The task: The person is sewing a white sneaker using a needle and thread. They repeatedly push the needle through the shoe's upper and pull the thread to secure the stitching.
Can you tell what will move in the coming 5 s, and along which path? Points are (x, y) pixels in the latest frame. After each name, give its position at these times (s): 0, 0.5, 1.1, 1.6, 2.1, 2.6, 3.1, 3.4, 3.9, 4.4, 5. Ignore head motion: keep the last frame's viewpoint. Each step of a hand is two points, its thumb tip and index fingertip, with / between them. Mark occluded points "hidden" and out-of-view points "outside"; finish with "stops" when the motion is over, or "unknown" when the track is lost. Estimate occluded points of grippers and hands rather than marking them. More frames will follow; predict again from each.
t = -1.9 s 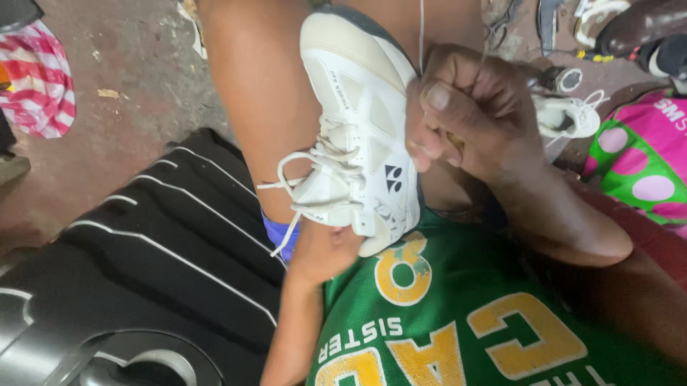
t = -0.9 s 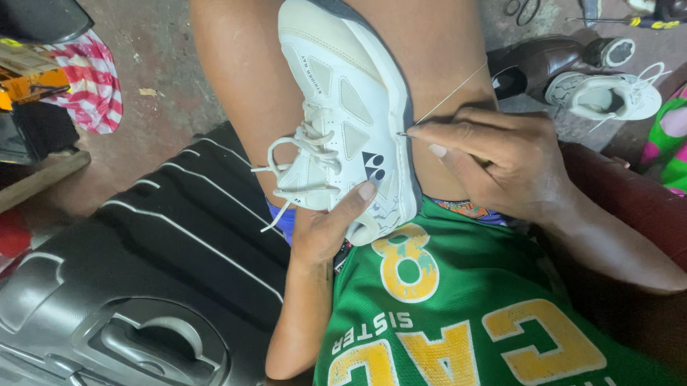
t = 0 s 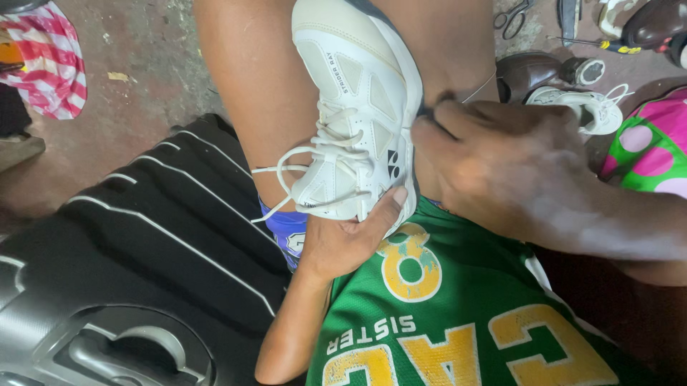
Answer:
white sneaker: (360, 118) (364, 129) (382, 129) (387, 135) (379, 126) (361, 128) (367, 126) (362, 126) (351, 140) (352, 113) (369, 100)
wooden-handled stitching awl: (442, 127) (458, 136) (489, 114) (497, 115) (490, 119) (440, 141) (441, 132) (429, 135) (536, 113) (511, 149) (538, 155)
white thread: (478, 89) (316, 240) hidden hidden (333, 232) (383, 182) (433, 132) (424, 134) (443, 128) (459, 143) (476, 159)
left hand: (398, 193)/(393, 169) (274, 240)/(285, 236) (348, 215)/(339, 204) (323, 224)/(299, 207) (295, 236)/(310, 234) (363, 207)/(367, 182) (372, 198)/(369, 172) (365, 197)/(366, 182) (339, 235)/(342, 214) (454, 157)/(444, 137) (441, 169)/(457, 92)
right hand: (438, 167)/(433, 131) (426, 136)/(439, 125) (452, 121)/(463, 111) (461, 118)/(464, 111) (444, 124)/(448, 112) (448, 150)/(445, 132) (463, 131)/(452, 123) (429, 147)/(458, 134) (483, 116)/(532, 108) (471, 153)/(522, 140) (483, 174)/(494, 159)

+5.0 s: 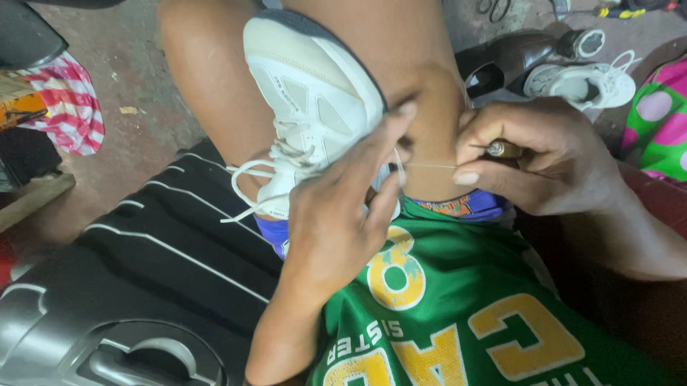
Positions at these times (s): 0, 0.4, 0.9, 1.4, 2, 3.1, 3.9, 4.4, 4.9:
white sneaker: (317, 118) (310, 118) (306, 120) (331, 142) (324, 139) (336, 140) (350, 135) (354, 98) (365, 104)
wooden-handled stitching awl: (500, 149) (530, 72) (483, 111) (433, 154) (404, 138) (439, 117) (448, 107) (429, 120) (410, 133)
white thread: (424, 165) (424, 114) (405, 161) (404, 146) (252, 234) (284, 236) (293, 242) (319, 203) (352, 151)
left hand: (401, 175)/(396, 102) (430, 195)/(357, 93) (410, 191)/(366, 110) (338, 218)/(332, 203) (260, 249)/(250, 253) (243, 249)/(247, 260) (262, 270)/(258, 262) (348, 172)/(349, 161) (360, 176)/(349, 135)
right hand: (448, 173)/(457, 157) (483, 35)/(499, 46) (438, 148)/(419, 111) (387, 194)/(393, 109) (359, 179)/(367, 90) (400, 140)/(418, 127) (409, 131)/(424, 120) unknown

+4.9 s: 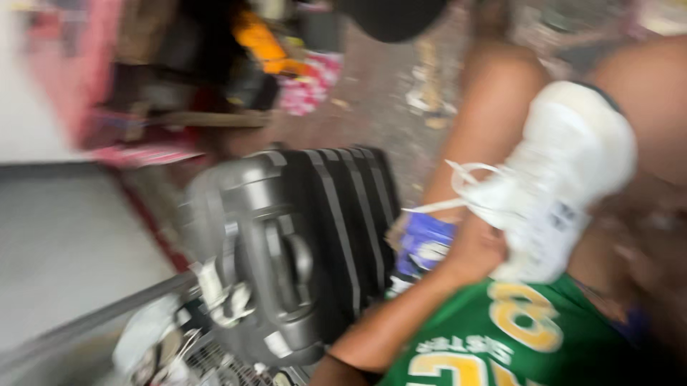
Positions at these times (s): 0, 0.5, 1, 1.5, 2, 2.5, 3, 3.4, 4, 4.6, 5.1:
white sneaker: (558, 182) (528, 185) (527, 187) (521, 182) (528, 183) (528, 181) (527, 177) (535, 189) (550, 194) (540, 199) (542, 197)
wooden-handled stitching awl: (613, 215) (594, 212) (636, 187) (645, 259) (634, 250) (620, 204) (621, 210) (621, 214) (647, 226) (641, 234) (649, 233)
white thread: (552, 198) (639, 171) (643, 172) (647, 173) (647, 173) (647, 173) (647, 173) (647, 173) (455, 240) (450, 244) (475, 245)
left hand: (506, 231)/(524, 196) (510, 231)/(517, 218) (494, 245)/(511, 224) (510, 237)/(516, 203) (515, 238)/(520, 203) (524, 242)/(529, 223) (510, 246)/(514, 222) (375, 217)/(376, 215) (432, 238)/(430, 236) (448, 254)/(450, 248) (468, 246)/(466, 244)
right hand: (638, 235)/(654, 236) (567, 194)/(580, 204) (606, 178)/(605, 192) (626, 235)/(619, 214) (610, 230)/(605, 207) (625, 238)/(611, 212) (583, 205)/(587, 202) (598, 210)/(605, 204) (611, 213)/(620, 211) (602, 214)/(612, 216) (609, 219)/(616, 214)

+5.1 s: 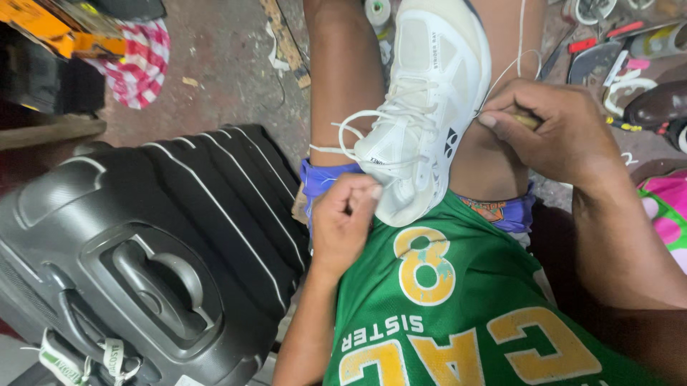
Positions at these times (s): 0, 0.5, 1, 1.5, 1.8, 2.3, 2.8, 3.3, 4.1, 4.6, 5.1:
white sneaker: (429, 116) (430, 104) (407, 110) (409, 120) (400, 115) (401, 124) (408, 100) (433, 19) (400, 57) (402, 32) (405, 24)
wooden-handled stitching awl: (521, 120) (518, 110) (497, 119) (476, 119) (468, 112) (516, 103) (563, 95) (522, 112) (616, 131) (510, 151) (605, 102)
white thread: (384, 184) (359, 174) (507, 64) (503, 64) (499, 58) (481, 60) (478, 111) (481, 95) (473, 124) (458, 123) (501, 91)
left hand: (377, 188)/(376, 187) (346, 184)/(340, 186) (367, 165)/(381, 165) (391, 159)/(396, 134) (385, 151)/(388, 127) (392, 162)/(396, 142) (374, 178)/(380, 168) (483, 77)/(480, 59) (399, 68)/(439, 38) (420, 101)/(463, 40) (451, 126)/outside
right hand: (488, 118)/(492, 111) (491, 109)/(492, 107) (471, 127)/(473, 114) (473, 124)/(475, 112) (474, 118)/(476, 106) (466, 122)/(488, 114) (506, 100)/(556, 108) (480, 120)/(525, 113) (593, 118)/(612, 112) (467, 139)/(473, 139) (582, 85)/(593, 80)

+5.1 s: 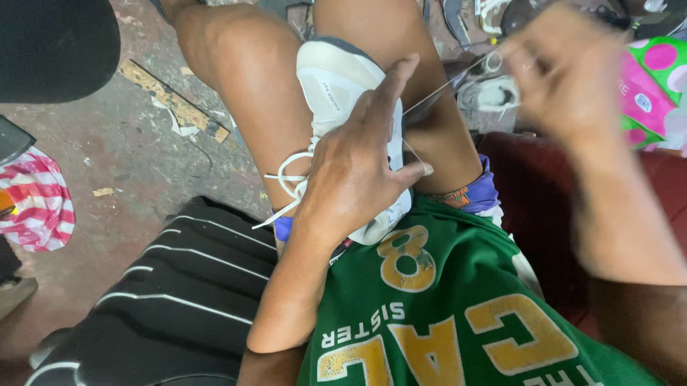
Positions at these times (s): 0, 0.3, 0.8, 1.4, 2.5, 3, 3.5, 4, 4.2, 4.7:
white sneaker: (338, 113) (341, 107) (357, 165) (389, 174) (370, 148) (375, 143) (369, 141) (369, 139) (377, 136) (378, 140)
wooden-handled stitching awl: (542, 66) (518, 86) (475, 121) (443, 144) (489, 129) (495, 107) (426, 132) (456, 63) (514, 67) (485, 135)
white thread: (440, 91) (426, 106) (426, 139) (436, 133) (414, 132) (461, 127) (449, 76) (467, 61) (475, 55) (471, 43)
left hand: (426, 170)/(406, 54) (434, 169)/(414, 47) (312, 223)/(311, 219) (351, 232)/(350, 250) (362, 194)/(370, 198) (371, 200)/(372, 188) (381, 197)/(375, 182) (381, 207)/(376, 189) (379, 222)/(372, 187) (394, 218)/(373, 178)
right hand: (514, 58)/(521, 50) (528, 88)/(525, 63) (467, 131)/(451, 91) (399, 174)/(418, 102) (439, 176)/(448, 83) (459, 125)/(460, 130) (395, 125)/(409, 129) (442, 74)/(439, 95) (525, 29)/(495, 42) (463, 131)/(447, 120)

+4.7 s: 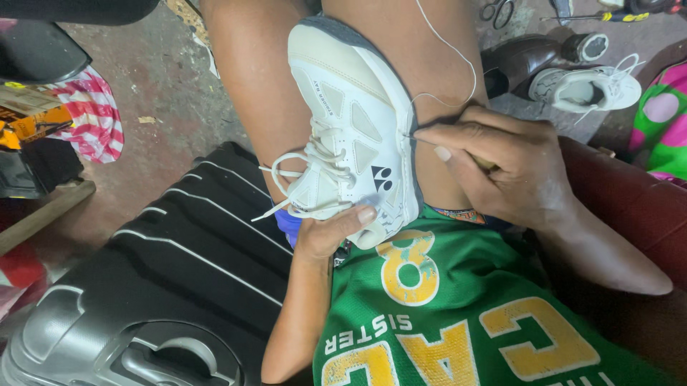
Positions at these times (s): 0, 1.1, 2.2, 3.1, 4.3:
white sneaker: (356, 137) (337, 141) (351, 143) (348, 137) (342, 102)
wooden-handled stitching awl: (467, 155) hidden (451, 128) (410, 124) (493, 124)
white thread: (462, 70) (462, 70) (421, 56) (425, 20) (426, 114)
left hand: (366, 217)/(360, 170) (368, 218)/(360, 186) (320, 227)/(332, 233) (353, 180)/(348, 149) (409, 178)/(387, 147)
right hand: (446, 146)/(430, 131) (406, 140)/(413, 131) (421, 135)/(421, 127) (416, 137)/(417, 119) (455, 135)/(518, 118)

